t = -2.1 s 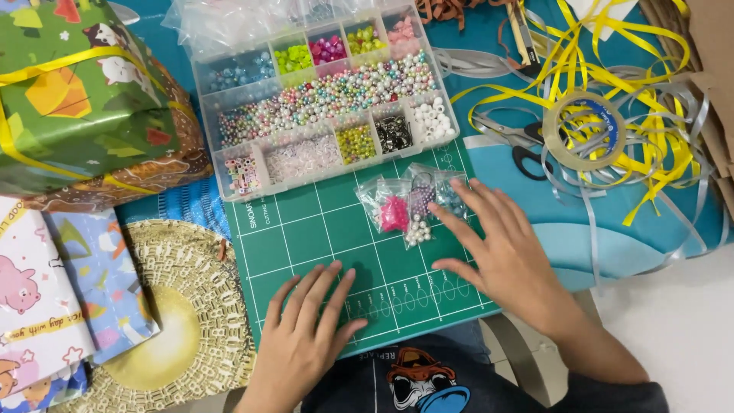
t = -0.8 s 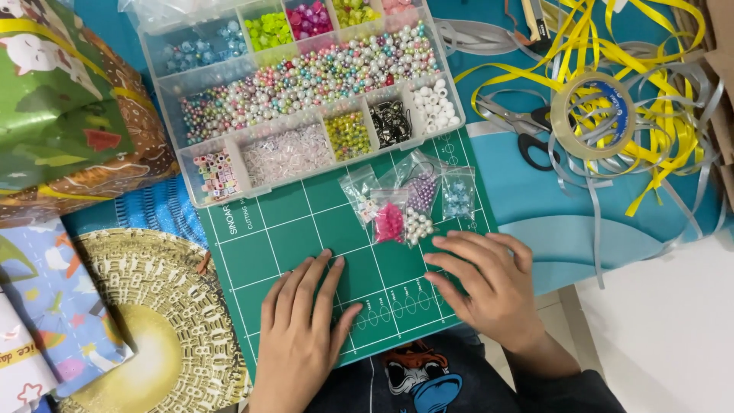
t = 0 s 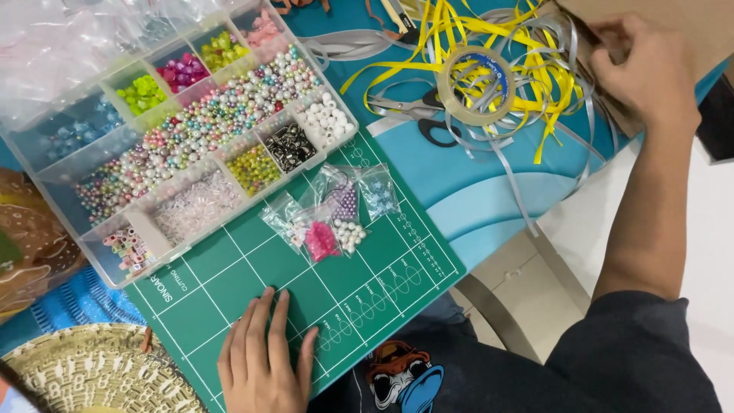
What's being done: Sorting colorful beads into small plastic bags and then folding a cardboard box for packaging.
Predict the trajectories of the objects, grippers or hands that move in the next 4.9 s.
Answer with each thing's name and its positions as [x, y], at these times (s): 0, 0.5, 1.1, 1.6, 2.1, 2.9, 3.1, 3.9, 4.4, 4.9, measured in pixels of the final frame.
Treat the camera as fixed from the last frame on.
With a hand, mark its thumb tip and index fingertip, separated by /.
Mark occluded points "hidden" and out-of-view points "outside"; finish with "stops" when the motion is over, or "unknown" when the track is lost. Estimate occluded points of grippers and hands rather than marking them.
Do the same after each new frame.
brown cardboard box blank: [665, 40] [568, 65] [342, 123] [350, 316] [274, 324] [245, 339] [250, 327] [228, 329] [260, 314] [261, 315]
pile of small plastic bags of beads: [333, 215] [333, 215] [333, 215] hidden hidden hidden hidden [380, 201] [427, 184] [427, 184]
left hand: [318, 325]/[283, 294] [318, 328]/[281, 298] outside/[317, 373] outside outside [318, 388]/[317, 372] [269, 410]/[274, 389] outside/[265, 393] [312, 370]/[315, 348] [362, 357]/[316, 311]

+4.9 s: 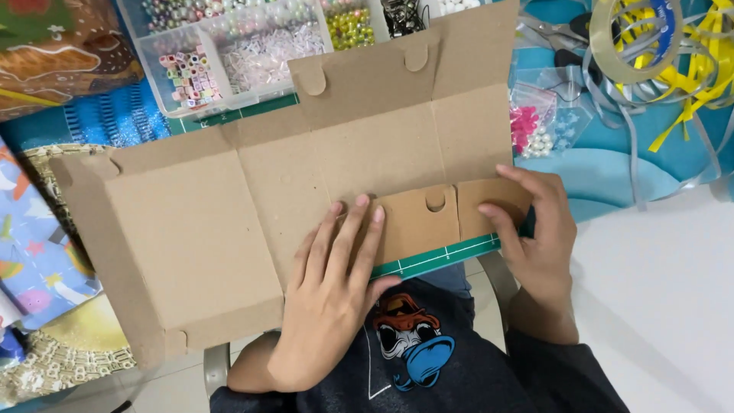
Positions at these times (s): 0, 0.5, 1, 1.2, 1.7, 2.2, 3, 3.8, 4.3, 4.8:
brown cardboard box blank: [315, 195] [313, 183] [310, 181] [310, 181] [309, 181] [324, 186] [320, 189] [332, 187] [332, 194] [318, 202]
left hand: [404, 277]/[380, 211] [423, 289]/[374, 198] [416, 277]/[369, 199] [423, 280]/[371, 200] [404, 281]/[391, 227] [321, 292]/[305, 270] [296, 255]/[306, 230] [393, 260]/[372, 208] [353, 265]/[386, 220] [307, 294]/[276, 273]
right hand: [486, 201]/[507, 171] [440, 259]/[425, 203] [405, 277]/[423, 174] [436, 309]/[447, 213] [418, 269]/[437, 167] [439, 249]/[430, 194] [421, 257]/[416, 189] [475, 203]/[493, 169] [462, 210]/[472, 186] [365, 295]/[351, 233]

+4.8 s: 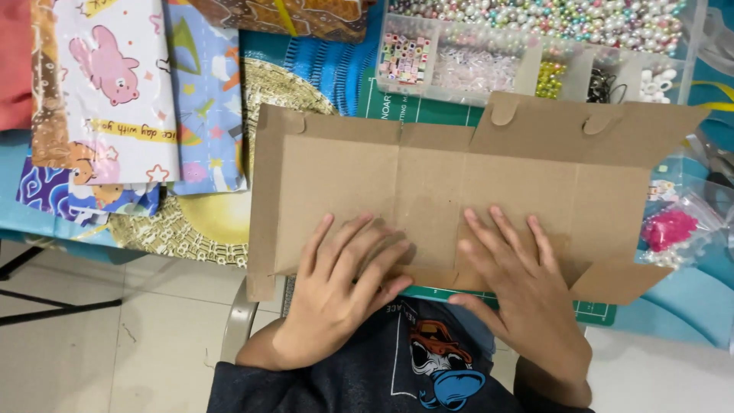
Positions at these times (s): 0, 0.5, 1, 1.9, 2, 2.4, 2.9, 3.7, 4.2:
brown cardboard box blank: [453, 201] [453, 204] [463, 195] [454, 193] [453, 195] [471, 202] [478, 214] [519, 210] [527, 212]
left hand: [414, 272]/[402, 242] [322, 244]/[226, 204] [328, 248]/[293, 199] [287, 249]/[256, 273] [292, 247]/[250, 248] [295, 251]/[261, 207] [341, 316]/[312, 254] [397, 337]/[415, 304] [383, 329]/[398, 288]
right hand: [447, 300]/[458, 241] [451, 289]/[447, 250] [395, 309]/[377, 255] [381, 320]/[383, 252] [382, 320]/[378, 254] [382, 314]/[383, 255] [373, 325]/[372, 272] [412, 281]/[406, 257] [383, 270]/[394, 177]

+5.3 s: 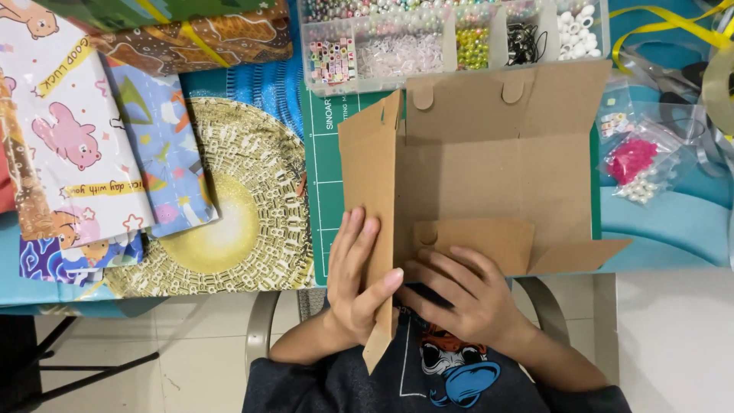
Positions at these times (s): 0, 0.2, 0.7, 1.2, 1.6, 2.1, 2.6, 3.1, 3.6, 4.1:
brown cardboard box blank: [464, 189] [463, 185] [462, 181] [466, 181] [461, 183] [456, 194] [459, 193] [458, 197] [458, 196] [449, 195]
left hand: [397, 302]/[399, 269] [409, 321]/[417, 263] [435, 269]/[461, 226] [456, 268]/[438, 201] [444, 245]/[441, 181] [442, 270]/[434, 200] [455, 272]/[446, 194] [447, 276]/[440, 199] [450, 274]/[470, 222] [451, 275]/[484, 235]
right hand: [416, 290]/[399, 286] [400, 303]/[405, 281] [457, 314]/[454, 299] [541, 256]/[539, 250] [569, 234]/[585, 211] [547, 254]/[596, 226] [537, 249]/[592, 208] [541, 258]/[585, 212] [534, 240]/[589, 189] [549, 292]/[608, 199]

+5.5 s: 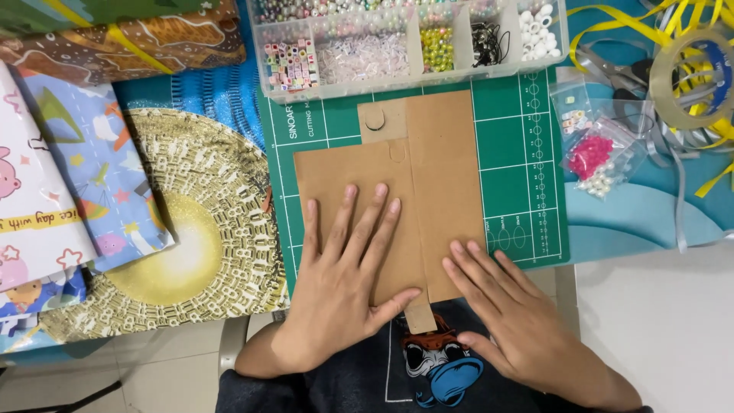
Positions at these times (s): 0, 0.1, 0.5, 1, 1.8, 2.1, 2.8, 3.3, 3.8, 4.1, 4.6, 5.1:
brown cardboard box blank: [396, 206] [395, 205] [399, 210] [361, 229] [357, 208] [356, 207] [356, 208] [347, 215] [352, 223] [363, 209] stops
left hand: [425, 290]/[398, 201] [424, 291]/[398, 203] [423, 325]/[415, 226] [244, 357]/[149, 370] unknown
right hand: [453, 333]/[444, 262] [448, 324]/[441, 249] [421, 227]/[400, 168] [511, 274]/[508, 245] [492, 191]/[485, 157] [450, 136]/[449, 79] [440, 262]/[401, 173] [446, 240]/[417, 183] [512, 146]/[532, 88] [495, 185]/[484, 162] [463, 235]/[478, 144] [507, 231]/[502, 189]

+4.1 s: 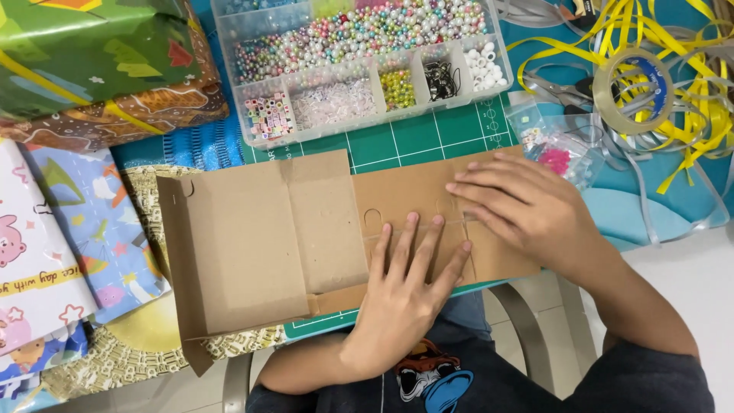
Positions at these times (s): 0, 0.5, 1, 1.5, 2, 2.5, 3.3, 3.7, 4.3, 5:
brown cardboard box blank: [350, 239] [350, 235] [347, 237] [346, 240] [339, 239] [329, 240] [316, 238] [320, 235] [318, 225] [343, 230]
left hand: [442, 275]/[470, 244] [449, 281]/[462, 242] [459, 300]/[438, 218] [462, 296]/[436, 223] [457, 290]/[436, 221] [460, 297]/[459, 229] [412, 296]/[381, 233] [416, 289]/[382, 223] [399, 264]/[371, 211] [416, 270]/[394, 230]
right hand: [467, 205]/[453, 185] [445, 253]/[447, 170] [485, 246]/[475, 208] [493, 225]/[500, 196] [486, 238]/[477, 193] [528, 267]/[475, 174] [378, 285]/[376, 197] [395, 248]/[376, 197] [412, 243]/[389, 209] [552, 237]/[545, 221]

